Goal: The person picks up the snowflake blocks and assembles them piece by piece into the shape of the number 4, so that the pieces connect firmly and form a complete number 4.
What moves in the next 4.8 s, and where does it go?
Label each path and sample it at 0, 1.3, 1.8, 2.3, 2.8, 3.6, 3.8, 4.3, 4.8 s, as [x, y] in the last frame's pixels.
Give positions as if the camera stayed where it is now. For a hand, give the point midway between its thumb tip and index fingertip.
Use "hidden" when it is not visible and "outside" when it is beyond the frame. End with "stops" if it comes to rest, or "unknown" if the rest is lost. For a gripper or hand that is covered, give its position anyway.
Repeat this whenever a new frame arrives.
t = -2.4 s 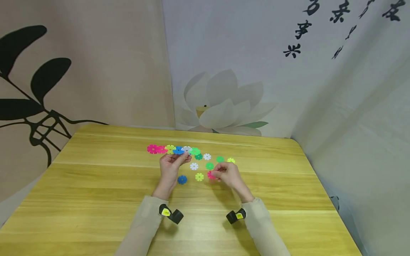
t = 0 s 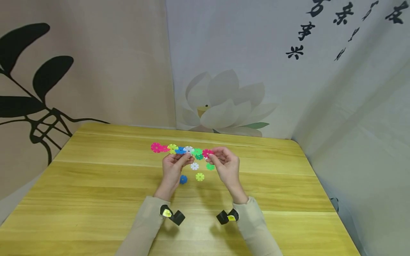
multicolored snowflake block assembly: [177, 149] [181, 143] [190, 131] [189, 132] [184, 132] [188, 132] [188, 132] [190, 132] [193, 135]
pink snowflake block: [207, 154] [204, 157] [204, 154] [198, 154] [186, 153] stops
yellow snowflake block: [233, 162] [233, 162] [233, 162] [233, 162] [232, 162] [231, 162] [232, 163] [230, 165] [221, 162]
left hand: [186, 154] [187, 152] [195, 155] [191, 154] [180, 153] stops
right hand: [206, 153] [202, 159] [201, 155] [198, 157] [216, 158] [227, 162] [228, 165] [227, 163] [219, 161]

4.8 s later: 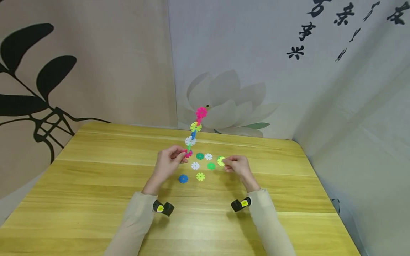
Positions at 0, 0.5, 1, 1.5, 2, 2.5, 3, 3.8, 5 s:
multicolored snowflake block assembly: [193, 134] [197, 136] [200, 139] [205, 145] [205, 146] [199, 139] [196, 138] [195, 137] [199, 138]
pink snowflake block: [188, 154] [190, 155] [189, 156] [190, 160] [189, 160] [184, 155] [178, 152] stops
yellow snowflake block: [222, 161] [208, 157] [198, 155] [197, 160] [196, 161] [192, 154] [186, 152] [185, 151] [188, 153]
light green snowflake block: [221, 159] [221, 159] [221, 159] [221, 159] [221, 159] [221, 159] [221, 159] [222, 160] [201, 154]
left hand: [182, 154] [185, 155] [186, 155] [186, 158] [186, 159] [180, 153] [175, 150] [174, 150] [178, 150]
right hand: [220, 161] [207, 159] [197, 157] [196, 159] [195, 160] [199, 158] [214, 156] [219, 161] [201, 153]

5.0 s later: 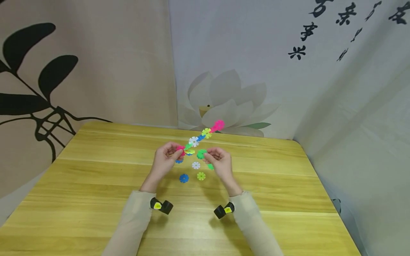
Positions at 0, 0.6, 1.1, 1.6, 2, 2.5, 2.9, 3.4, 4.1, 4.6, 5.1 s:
multicolored snowflake block assembly: [200, 138] [202, 142] [201, 141] [201, 142] [196, 134] [194, 132] [193, 132] [193, 133] [194, 134] stops
light green snowflake block: [202, 154] [199, 154] [199, 154] [199, 156] [194, 149] stops
light green snowflake block: [211, 166] [211, 166] [211, 166] [211, 166] [211, 166] [211, 166] [212, 166] [208, 158] [200, 150] stops
right hand: [202, 153] [198, 154] [197, 154] [197, 155] [204, 153] [208, 166] [209, 168] [206, 156] [200, 148] stops

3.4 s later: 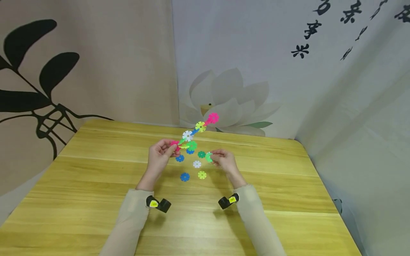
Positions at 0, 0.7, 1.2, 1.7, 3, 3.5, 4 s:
light green snowflake block: [209, 157] [200, 149] [202, 149] [201, 149] [201, 150] [198, 151] [196, 150]
left hand: [173, 144] [174, 146] [175, 146] [175, 145] [175, 147] [183, 148] [185, 148]
right hand: [207, 155] [200, 147] [202, 147] [201, 148] [200, 148] [198, 148] [196, 148]

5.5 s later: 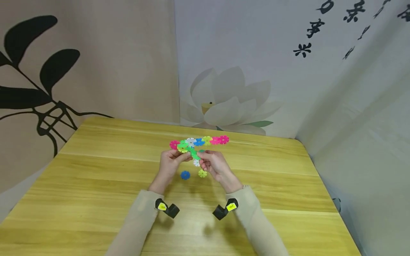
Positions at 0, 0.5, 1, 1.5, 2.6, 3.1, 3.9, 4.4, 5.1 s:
multicolored snowflake block assembly: [198, 142] [187, 134] [186, 131] [187, 131] [190, 132] [190, 134] [188, 130] stops
pink snowflake block: [175, 145] [164, 142] [163, 140] [163, 141] [167, 142] [169, 146] [166, 141] stops
yellow snowflake block: [183, 149] [173, 145] [172, 142] [172, 142] [177, 143] [178, 147] [175, 142] stops
light green snowflake block: [191, 150] [182, 144] [181, 141] [181, 141] [185, 142] [187, 146] [183, 140] stops
light green snowflake block: [196, 156] [190, 147] [189, 144] [189, 144] [192, 145] [194, 149] [191, 143] stops
yellow snowflake block: [202, 173] [202, 173] [202, 173] [204, 170] [202, 147] [202, 150] [201, 143] stops
left hand: [187, 152] [178, 147] [178, 144] [178, 143] [182, 146] [184, 148] [181, 144] stops
right hand: [195, 155] [194, 166] [197, 175] [200, 171] [200, 146] [200, 149] [206, 147] [205, 151] [207, 155]

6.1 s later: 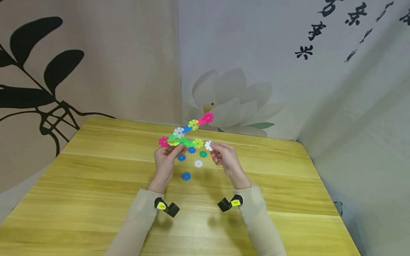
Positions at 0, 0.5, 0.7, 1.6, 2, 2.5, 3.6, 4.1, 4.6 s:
multicolored snowflake block assembly: [186, 130] [186, 131] [187, 133] [184, 134] [184, 137] [181, 136] [170, 133] stops
pink snowflake block: [164, 142] [163, 142] [163, 143] [159, 141] [158, 143] [154, 143] [148, 147] stops
yellow snowflake block: [173, 142] [173, 144] [173, 144] [169, 143] [168, 146] [164, 145] [159, 147] stops
light green snowflake block: [181, 141] [181, 141] [182, 142] [178, 145] [177, 147] [174, 146] [168, 145] stops
light green snowflake block: [189, 143] [189, 144] [189, 144] [185, 147] [185, 150] [182, 147] [177, 144] stops
yellow snowflake block: [198, 144] [197, 144] [198, 145] [194, 148] [194, 151] [190, 149] [184, 142] stops
white snowflake block: [208, 146] [205, 146] [205, 147] [202, 150] [199, 154] [196, 151] [193, 143] stops
white snowflake block: [199, 164] [199, 164] [199, 164] [199, 164] [199, 164] [199, 164] [199, 164] [200, 163] [206, 149]
left hand: [179, 144] [178, 144] [178, 145] [188, 150] [186, 153] [184, 150] [180, 145] stops
right hand: [207, 147] [204, 148] [204, 148] [201, 152] [197, 155] [195, 152] [193, 163] [196, 165] [203, 148]

